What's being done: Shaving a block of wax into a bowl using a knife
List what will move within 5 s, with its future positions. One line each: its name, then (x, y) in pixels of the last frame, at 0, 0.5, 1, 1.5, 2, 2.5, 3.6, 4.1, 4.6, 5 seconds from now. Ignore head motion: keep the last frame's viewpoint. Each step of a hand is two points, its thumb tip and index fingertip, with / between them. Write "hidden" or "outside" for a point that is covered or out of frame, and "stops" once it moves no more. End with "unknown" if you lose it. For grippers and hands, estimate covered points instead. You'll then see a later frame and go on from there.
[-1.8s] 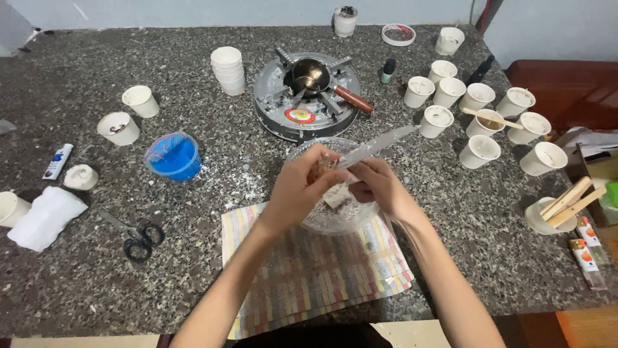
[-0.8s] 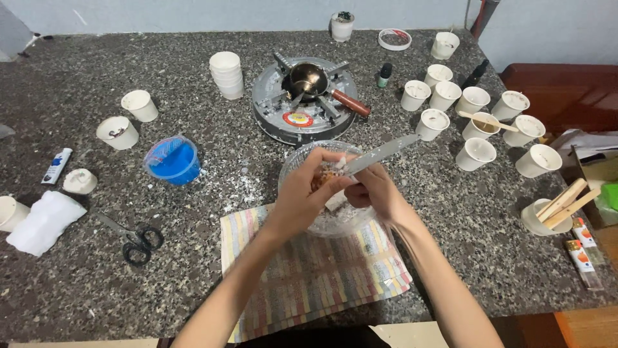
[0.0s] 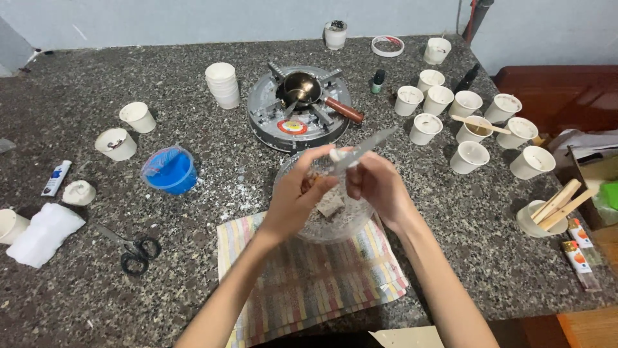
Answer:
orange-handled knife: (342, 165) (340, 164) (334, 160) (336, 160) (344, 169) (344, 167) (339, 164) (338, 163) (330, 156) (340, 167)
small white wax block: (341, 158) (336, 154) (335, 161) (343, 157) (340, 156) (335, 159) (330, 167) (332, 163) (345, 158) (351, 159)
left hand: (338, 178)/(335, 152) (332, 176)/(325, 137) (330, 172)/(325, 146) (329, 171)/(328, 144) (339, 179)/(331, 144) (335, 178)/(327, 151) (332, 175)/(322, 167) (331, 175)/(323, 165) (319, 162)/(323, 148) (335, 179)/(333, 152)
right hand: (361, 157)/(347, 159) (331, 171)/(335, 166) (331, 172)/(339, 165) (339, 167)/(344, 155) (339, 168)/(344, 159) (333, 172)/(344, 174) (335, 179)/(337, 184) (339, 178)/(341, 181) (338, 164)/(345, 153) (348, 163)/(348, 160)

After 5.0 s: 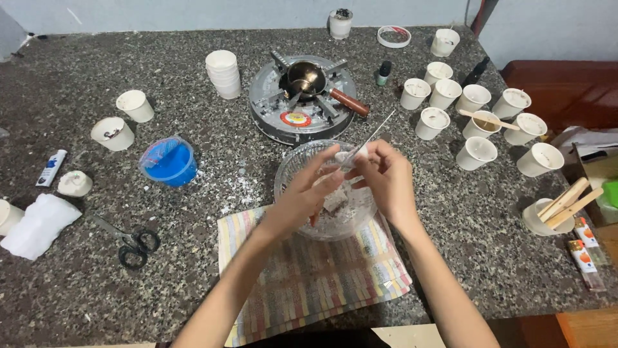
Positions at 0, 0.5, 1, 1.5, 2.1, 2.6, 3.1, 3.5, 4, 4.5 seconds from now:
orange-handled knife: (348, 160) (371, 167) (376, 187) (379, 188) (379, 185) (376, 182) (374, 179) (369, 170) (348, 163) (345, 159)
small white wax block: (358, 153) (368, 154) (373, 164) (375, 165) (371, 167) (365, 171) (362, 168) (362, 162) (373, 149) (373, 150)
left hand: (343, 174)/(340, 146) (346, 179)/(357, 151) (360, 198)/(361, 151) (369, 200)/(365, 152) (369, 194)/(367, 152) (366, 194)/(362, 163) (365, 190)/(362, 157) (359, 185)/(358, 153) (346, 184)/(333, 178) (343, 180)/(337, 167)
right hand: (355, 157)/(355, 154) (380, 145)/(356, 151) (387, 141)/(365, 161) (388, 147)/(372, 163) (380, 154)/(369, 169) (369, 159)/(359, 175) (364, 160)/(357, 173) (369, 154)/(351, 168) (377, 145)/(365, 149) (365, 151)/(363, 151)

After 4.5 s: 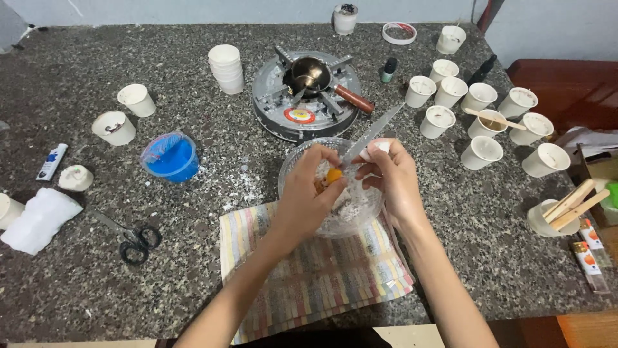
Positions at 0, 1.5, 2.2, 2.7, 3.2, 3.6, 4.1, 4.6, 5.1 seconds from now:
orange-handled knife: (349, 158) (339, 153) (349, 150) (356, 159) (355, 152) (330, 138) (331, 148) (337, 152) (353, 175)
small white wax block: (377, 149) (381, 147) (376, 147) (385, 145) (381, 149) (384, 150) (365, 148) (366, 144) (362, 148)
left hand: (346, 179)/(339, 165) (328, 169)/(327, 142) (331, 201)/(336, 135) (329, 164)/(344, 145) (344, 188)/(340, 160) (326, 164)/(330, 153) (320, 153)/(342, 146) (334, 164)/(338, 154) (357, 195)/(351, 141)
right hand: (369, 150)/(366, 149) (383, 141)/(375, 144) (376, 137)/(372, 137) (390, 138)/(385, 138) (384, 139)/(382, 139) (388, 142)/(383, 136) (360, 152)/(365, 140) (356, 147)/(358, 135) (349, 153)/(353, 163)

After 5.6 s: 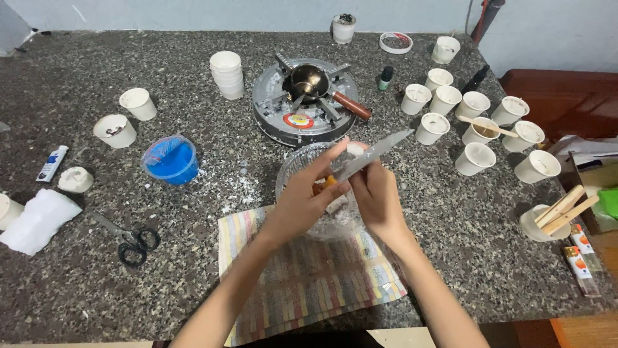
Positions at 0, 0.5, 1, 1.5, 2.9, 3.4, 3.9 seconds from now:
orange-handled knife: (349, 171) (344, 162) (339, 155) (335, 150) (342, 159) (341, 155) (346, 161)
small white wax block: (356, 151) (349, 152) (347, 158) (342, 158) (345, 155) (349, 155) (345, 150)
left hand: (347, 183)/(345, 143) (345, 173)/(343, 138) (336, 168)/(337, 145) (330, 164)/(335, 146) (340, 168)/(341, 146) (340, 165)/(346, 145) (343, 173)/(344, 146)
right hand: (344, 158)/(343, 164) (345, 167)/(348, 168) (337, 169)/(339, 149) (341, 170)/(337, 143) (340, 167)/(340, 146) (344, 165)/(345, 143) (340, 166)/(340, 144)

